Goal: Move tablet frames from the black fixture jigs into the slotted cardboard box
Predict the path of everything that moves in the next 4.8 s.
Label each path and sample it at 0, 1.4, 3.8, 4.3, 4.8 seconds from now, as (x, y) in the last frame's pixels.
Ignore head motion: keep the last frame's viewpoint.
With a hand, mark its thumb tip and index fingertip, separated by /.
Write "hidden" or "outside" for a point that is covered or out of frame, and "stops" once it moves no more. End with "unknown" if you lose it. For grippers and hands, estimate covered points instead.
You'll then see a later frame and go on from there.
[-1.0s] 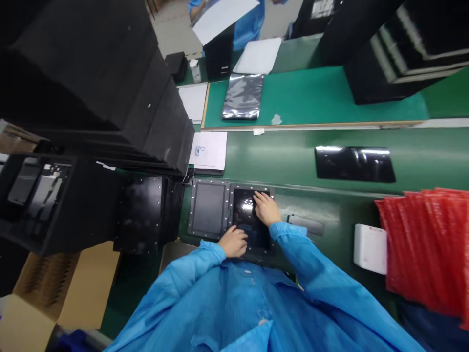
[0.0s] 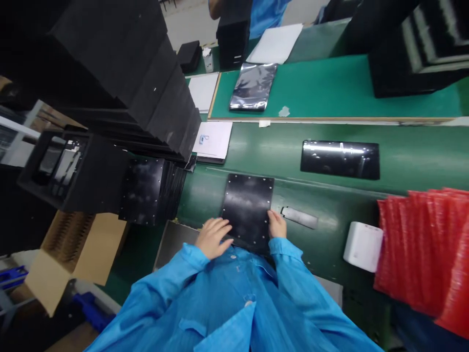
black hinged fixture jig: (142, 190) (247, 201) (227, 200) stops
glossy black tablet panel: (340, 159) (340, 159) (340, 159) (282, 190) (252, 206)
tablet frame with silver backing: hidden hidden (61, 162) (48, 156) (46, 157)
left hand: (227, 237)/(228, 226) (272, 235)/(257, 204) (38, 175)/(45, 169) (42, 162)/(30, 163) (189, 231)/(194, 229)

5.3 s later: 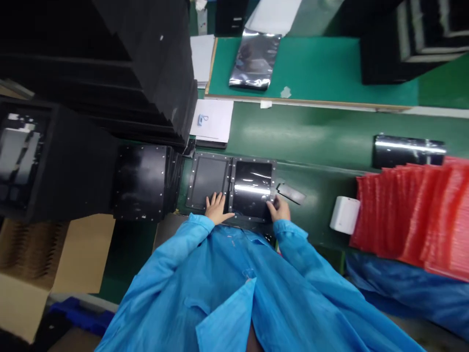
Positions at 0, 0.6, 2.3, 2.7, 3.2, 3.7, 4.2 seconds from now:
black hinged fixture jig: (231, 187) (231, 187) (247, 196) (257, 195) (257, 195) hidden hidden
black hinged fixture jig: (141, 182) (141, 182) (141, 182) (141, 182) (168, 189) (263, 199) (257, 191)
left hand: (234, 216)/(227, 198) (242, 162)/(237, 157) (255, 231)/(254, 213) (252, 221)/(252, 205) (152, 188)/(145, 183) (244, 191)/(242, 184) (289, 223)/(273, 194)
right hand: (265, 203)/(269, 197) (274, 165)/(272, 163) (262, 195)/(258, 197) (307, 202)/(299, 202) (188, 189)/(189, 182) (290, 201)/(287, 195) (287, 203)/(288, 194)

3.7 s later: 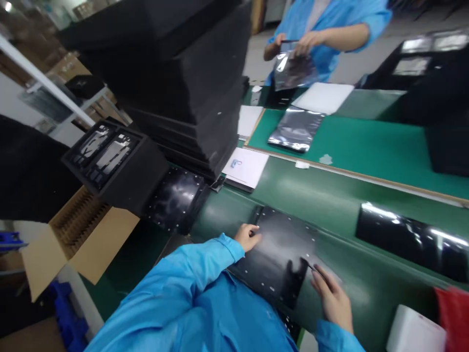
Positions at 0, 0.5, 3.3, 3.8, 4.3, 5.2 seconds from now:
black hinged fixture jig: (278, 254) (273, 244) (250, 237) stops
glossy black tablet panel: (413, 242) (413, 242) hidden hidden (316, 257) (272, 249)
tablet frame with silver backing: hidden hidden hidden (93, 151) (104, 150) (104, 150)
black foam tray: hidden hidden outside (94, 148) stops
left hand: (259, 236)/(259, 229) (308, 298)/(293, 254) outside (98, 177)/(91, 168) (119, 172)/(106, 164) (245, 264)/(244, 242)

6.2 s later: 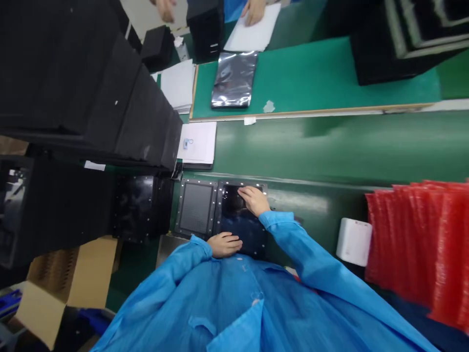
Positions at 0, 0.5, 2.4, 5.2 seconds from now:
black hinged fixture jig: (133, 206) (133, 206) (207, 218) (221, 211)
left hand: (235, 250)/(241, 249) (192, 213)/(184, 202) unknown
right hand: (246, 196)/(236, 193) (242, 248)/(231, 235) (214, 217)/(219, 215) unknown

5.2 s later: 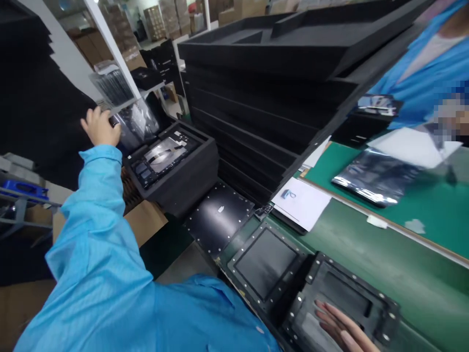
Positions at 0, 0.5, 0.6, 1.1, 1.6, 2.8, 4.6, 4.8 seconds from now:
black hinged fixture jig: (302, 286) (302, 286) (302, 286) (302, 286) (302, 286) (302, 286) (305, 293) (335, 322)
glossy black tablet panel: outside outside outside outside outside (359, 327) (341, 314) (341, 314)

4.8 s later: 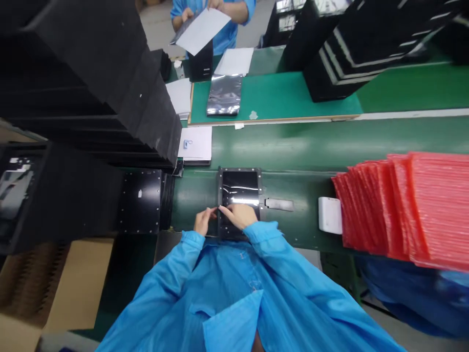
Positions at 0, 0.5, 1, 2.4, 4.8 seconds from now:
black hinged fixture jig: (236, 203) (247, 203) (243, 207) hidden hidden
black fixture jig with white sticker: (141, 200) (141, 200) (141, 200) (241, 202) (174, 216)
left hand: (207, 205)/(215, 208) (238, 235)/(231, 223) (226, 234)/(221, 226) (223, 194)/(217, 187) (148, 218)/(163, 207)
right hand: (221, 206)/(228, 213) (261, 197)/(270, 210) (257, 168)/(254, 173) (274, 209)/(273, 204) unknown

